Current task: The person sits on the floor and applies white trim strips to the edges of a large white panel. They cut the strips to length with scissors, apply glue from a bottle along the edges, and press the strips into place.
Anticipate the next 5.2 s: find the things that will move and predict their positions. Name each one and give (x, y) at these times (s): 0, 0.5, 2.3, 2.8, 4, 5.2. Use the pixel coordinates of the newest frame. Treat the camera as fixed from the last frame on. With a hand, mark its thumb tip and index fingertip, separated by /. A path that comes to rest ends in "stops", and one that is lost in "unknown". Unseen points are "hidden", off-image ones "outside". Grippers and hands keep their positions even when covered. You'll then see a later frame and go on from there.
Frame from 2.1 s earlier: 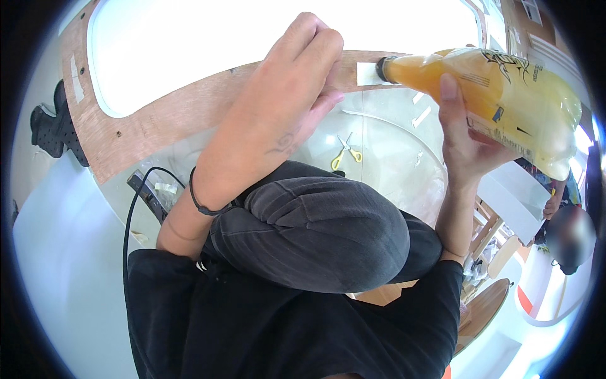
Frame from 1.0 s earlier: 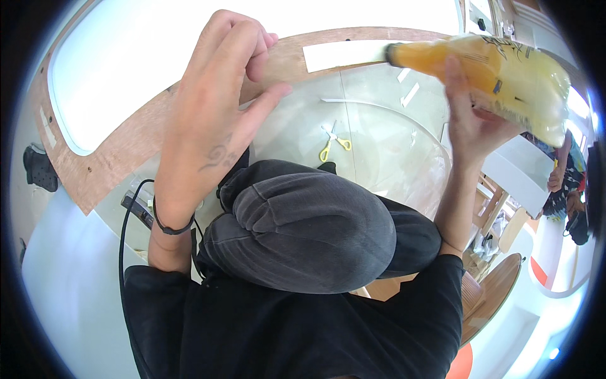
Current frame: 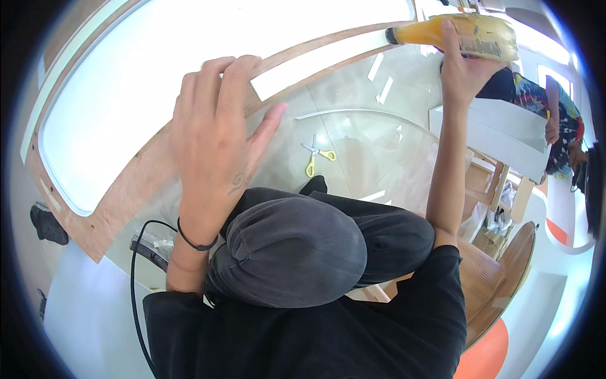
plastic bottle of yellow glue: (461, 36) (434, 39) (443, 28) (459, 94) (390, 68) (365, 175)
short white trim strip: (327, 56) (327, 56) (327, 56) (334, 52) hidden (366, 52)
left hand: (269, 107)/(256, 67) (263, 108)/(246, 80) (249, 112)/(227, 92) (239, 109)/(222, 84) (208, 118)/(238, 91) (325, 64)/(352, 24)
right hand: (442, 22)/(490, 30) (385, 33)/(450, 8) (423, 16)/(480, 17) (436, 86)/(465, 86) (299, 104)/(336, 53) (359, 175)/(361, 168)

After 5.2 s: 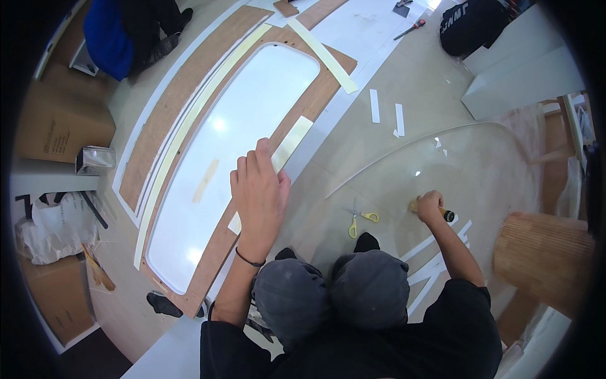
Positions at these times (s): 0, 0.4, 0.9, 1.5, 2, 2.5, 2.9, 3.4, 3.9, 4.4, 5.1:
short white trim strip: (283, 154) (290, 141) (283, 77) (303, 72) (308, 73) stops
left hand: (278, 174)/(265, 141) (285, 170)/(265, 136) (292, 50)/(244, 41) (303, 52)/(244, 31) (293, 36)/(234, 33) (99, 26)/(85, 26) (151, 262)/(124, 247) (232, 275)/(194, 278) (217, 282)/(194, 276) (207, 305)/(209, 291) (209, 287)/(219, 269)
right hand: (424, 212)/(425, 204) (424, 210)/(425, 201) (418, 210)/(419, 201) (418, 212)/(418, 202) (415, 212)/(414, 202) (416, 215)/(415, 205) (404, 209)/(400, 189) (344, 233)/(334, 212) (346, 238)/(337, 215) (334, 239)/(328, 220) (349, 243)/(349, 230)

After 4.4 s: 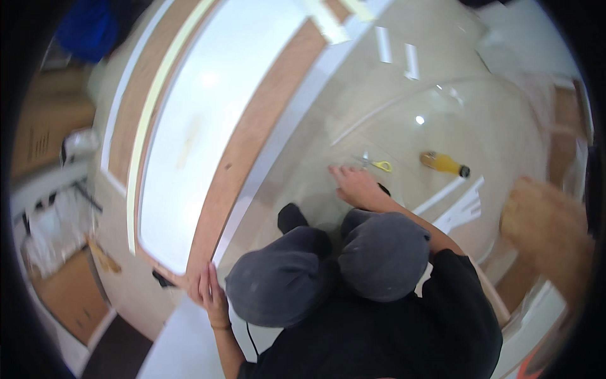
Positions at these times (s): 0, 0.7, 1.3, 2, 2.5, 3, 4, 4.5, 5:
left hand: (210, 279)/(210, 265) (211, 260)/(217, 239) (202, 257)/(215, 254) (370, 64)/(412, 48) unknown
right hand: (342, 191)/(334, 169) (358, 194)/(357, 180) (362, 193)/(365, 181) (361, 186)/(365, 170) (356, 179)/(360, 164) (356, 179)/(360, 162) (359, 181)/(363, 166) (379, 210)/(381, 203) (413, 197)/(427, 199)

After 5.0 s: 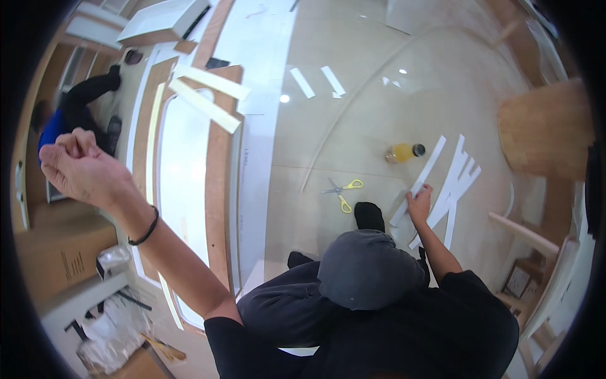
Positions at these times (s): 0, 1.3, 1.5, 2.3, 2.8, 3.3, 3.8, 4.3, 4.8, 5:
long white edge banding strip: (379, 72) (379, 72) (379, 72) (389, 59) (375, 80) (346, 93) (318, 99) (280, 111) (272, 102) (274, 102)
right hand: (408, 194)/(424, 187) (427, 215)/(439, 211) (427, 209)/(442, 206) (359, 186)/(358, 169) (355, 107)/(350, 109) (347, 95)/(346, 96) (312, 87)/(308, 88) (286, 75)/(286, 70) (272, 69)/(277, 64) (274, 62)/(280, 57)

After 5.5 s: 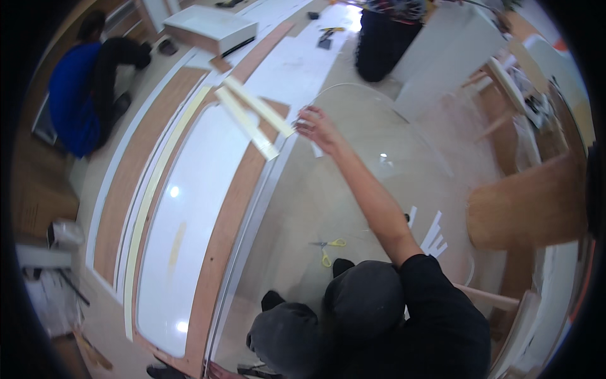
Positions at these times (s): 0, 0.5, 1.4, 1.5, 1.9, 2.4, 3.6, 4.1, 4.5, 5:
long white edge banding strip: (275, 156) (277, 158) (294, 155) (294, 155) (279, 164) (269, 147) (281, 170) (268, 169) (269, 164) (274, 166)
left hand: (214, 366)/(201, 361) outside/(196, 372) (207, 376)/(201, 370) (208, 375)/(201, 370) outside/(200, 371) (188, 357)/(184, 350) outside/(197, 375) outside/(196, 374) outside outside
right hand: (301, 112)/(304, 107) (301, 106)/(304, 103) (318, 89)/(311, 92) (317, 89)/(309, 92) (303, 101)/(301, 98) (290, 107)/(296, 103) (306, 101)/(302, 101) (296, 103)/(297, 93) (303, 101)/(302, 98) (300, 99)/(298, 95)

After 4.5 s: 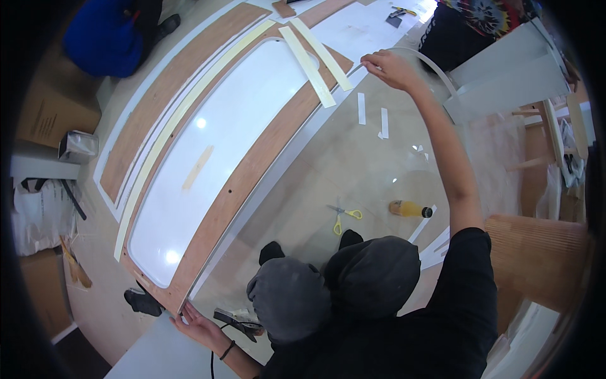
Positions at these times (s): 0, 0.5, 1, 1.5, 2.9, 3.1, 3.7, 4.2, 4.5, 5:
long white edge banding strip: (311, 116) (306, 123) (295, 137) (303, 131) (304, 127) (300, 132) (297, 134) (305, 121) stops
right hand: (366, 64)/(364, 61) (363, 62)/(361, 58) (375, 52)/(372, 49) (376, 61)/(367, 54) (369, 61)/(366, 56) (373, 56)/(370, 51) (370, 57)/(367, 53) (364, 61)/(362, 57) stops

